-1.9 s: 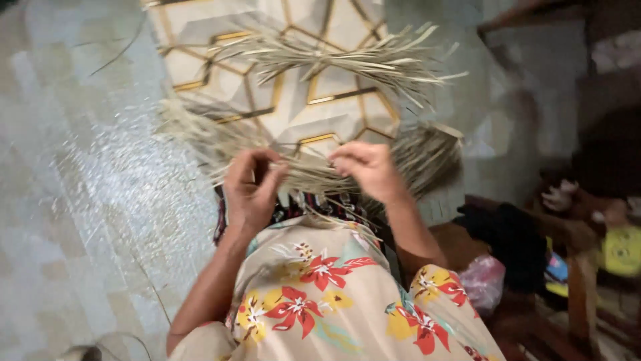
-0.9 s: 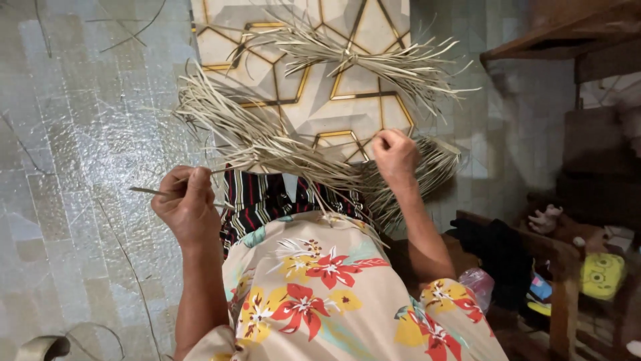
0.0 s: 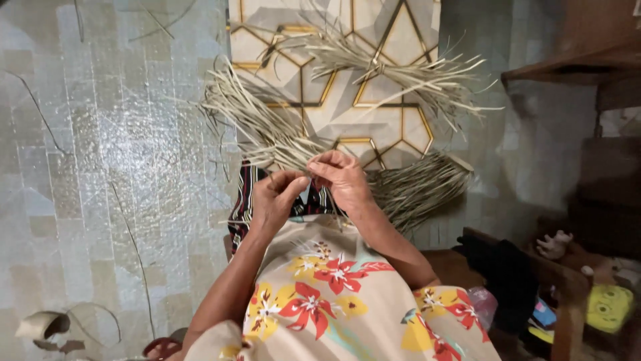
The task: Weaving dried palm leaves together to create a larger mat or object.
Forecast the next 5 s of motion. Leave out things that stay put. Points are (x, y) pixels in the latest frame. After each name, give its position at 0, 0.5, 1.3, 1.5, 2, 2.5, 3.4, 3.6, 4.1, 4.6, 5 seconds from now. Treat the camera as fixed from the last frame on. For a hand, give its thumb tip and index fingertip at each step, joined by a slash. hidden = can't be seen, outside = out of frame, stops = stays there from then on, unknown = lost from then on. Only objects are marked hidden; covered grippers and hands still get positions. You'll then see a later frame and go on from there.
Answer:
single dried palm strip: (311, 172) (307, 179) (290, 173) (281, 180) (262, 166) (268, 168) (271, 169) (272, 163) (275, 150) (289, 145) (289, 145)
left hand: (306, 179)/(305, 181) (299, 181)/(301, 182) (264, 177)/(262, 173) (271, 177)/(272, 176) (253, 177)/(256, 176) (256, 172)/(257, 168) (269, 172)/(267, 170) (270, 169)/(269, 169) (272, 159)/(270, 159) (286, 154)/(282, 153) (286, 152)/(284, 149)
right hand: (311, 166)/(315, 162) (315, 181)/(315, 182) (313, 184)/(311, 174) (285, 186)/(285, 177) (287, 156)/(297, 165) (291, 167)/(287, 167) (282, 161)/(282, 164) (279, 159)/(277, 162) (300, 154)/(310, 133) (322, 163)/(322, 145) (323, 164)/(320, 151)

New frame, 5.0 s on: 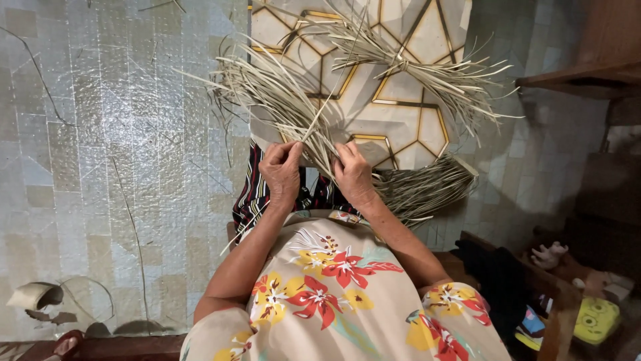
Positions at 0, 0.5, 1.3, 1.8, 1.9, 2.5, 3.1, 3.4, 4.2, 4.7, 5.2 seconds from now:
right hand: (335, 158)/(333, 145) (335, 158)/(331, 145) (303, 124)/(311, 123) (294, 138)/(300, 137) (296, 138)/(299, 138) (298, 132)/(302, 139) (295, 136)/(297, 135) (296, 134)/(298, 135) (303, 141)/(310, 130) (310, 137)/(316, 139) (310, 144)/(312, 144)

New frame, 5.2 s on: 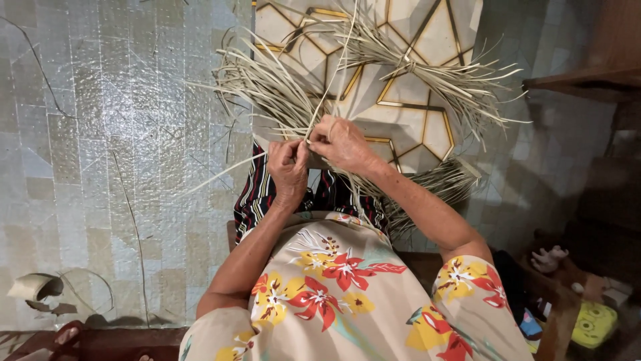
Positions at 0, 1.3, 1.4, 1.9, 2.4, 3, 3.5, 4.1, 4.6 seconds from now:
right hand: (311, 147)/(314, 146) (304, 138)/(305, 138) (302, 138)/(301, 138) (293, 144)/(300, 135) (305, 145)/(300, 143) (313, 151)/(314, 153) (293, 147)/(279, 152) (295, 126)/(301, 125) (287, 132)/(289, 132)

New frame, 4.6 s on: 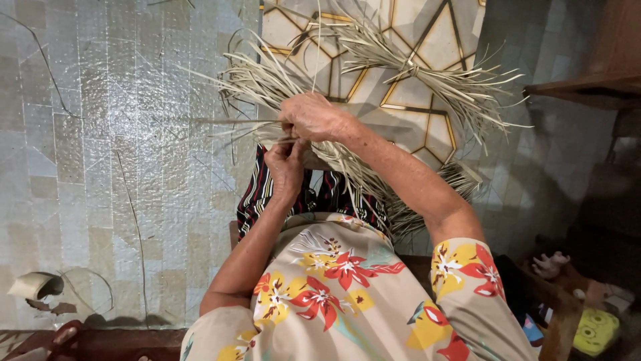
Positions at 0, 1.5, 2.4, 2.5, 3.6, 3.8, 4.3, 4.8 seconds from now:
left hand: (305, 139)/(306, 147) (303, 133)/(302, 135) (300, 141)/(304, 145) (301, 140)/(305, 139) (307, 134)/(305, 133) (306, 133)/(304, 132) (305, 136)/(303, 136) (299, 134)/(299, 139)
right hand: (292, 133)/(293, 133) (313, 148)/(320, 144) (298, 127)/(302, 128) (294, 127)/(297, 127) (316, 144)/(332, 137) (314, 144)/(331, 139) (304, 138)/(308, 140) (305, 123)/(316, 125)

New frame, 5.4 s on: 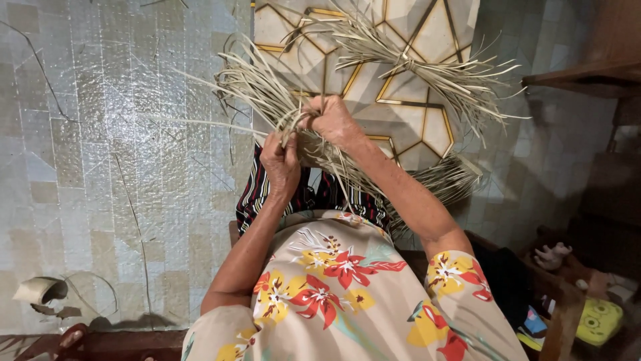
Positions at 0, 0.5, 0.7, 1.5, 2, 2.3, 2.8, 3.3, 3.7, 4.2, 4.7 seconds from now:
partly woven palm leaf piece with loose ends: (302, 130) (302, 133) (302, 133) (311, 138) (307, 138) (306, 143) (304, 143) (305, 144) (316, 152) (308, 153) (308, 153)
left hand: (294, 132)/(295, 137) (291, 135)/(289, 151) (293, 135)/(293, 148) (303, 133)/(298, 150) (301, 140)/(299, 140) (214, 108)/(222, 113) (210, 140)/(187, 152) (294, 141)/(297, 141) (306, 141)/(300, 141) (305, 138)/(297, 137) (367, 94)/(383, 76)
right hand: (299, 127)/(300, 121) (301, 150)/(307, 146) (301, 149)/(306, 146) (410, 125)/(509, 89) (319, 168)/(316, 157) (316, 169)/(318, 164) (315, 165)/(318, 164) (318, 165)/(316, 168) (352, 180)/(365, 161) (450, 163)/(449, 163) (474, 150)/(473, 149)

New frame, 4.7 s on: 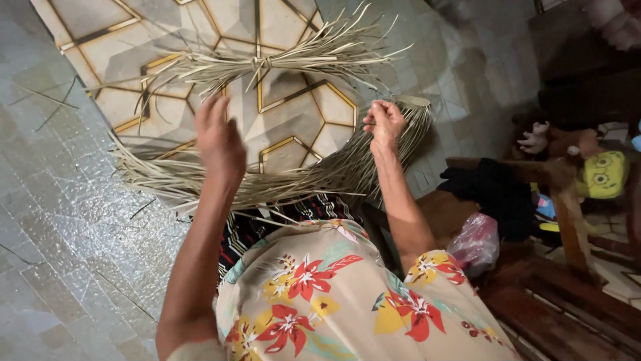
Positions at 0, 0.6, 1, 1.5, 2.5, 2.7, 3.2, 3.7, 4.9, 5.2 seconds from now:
tied bundle of pale palm strips: (260, 64) (225, 74) (222, 80) (221, 82) (190, 100) stops
single dried palm strip: hidden hidden hidden (346, 75) (253, 182) (250, 195) (212, 215) (283, 183) (219, 215) (212, 215)
left hand: (231, 119)/(227, 98) (222, 81)/(225, 70) (227, 111)/(221, 77) (229, 111)/(224, 81) (254, 185)/(249, 191) (255, 198)/(250, 210) (101, 270)/(121, 294) (4, 323)/outside (153, 218)/(154, 214) (106, 233)/(108, 228)
right hand: (375, 104)/(375, 103) (354, 117)/(356, 112) (358, 79)/(367, 73) (365, 70)/(369, 70) (256, 188)/(251, 190) (254, 204)/(251, 205) (281, 171)/(275, 173) (288, 181)/(285, 185) (281, 214)/(289, 221) (309, 207)/(316, 212)

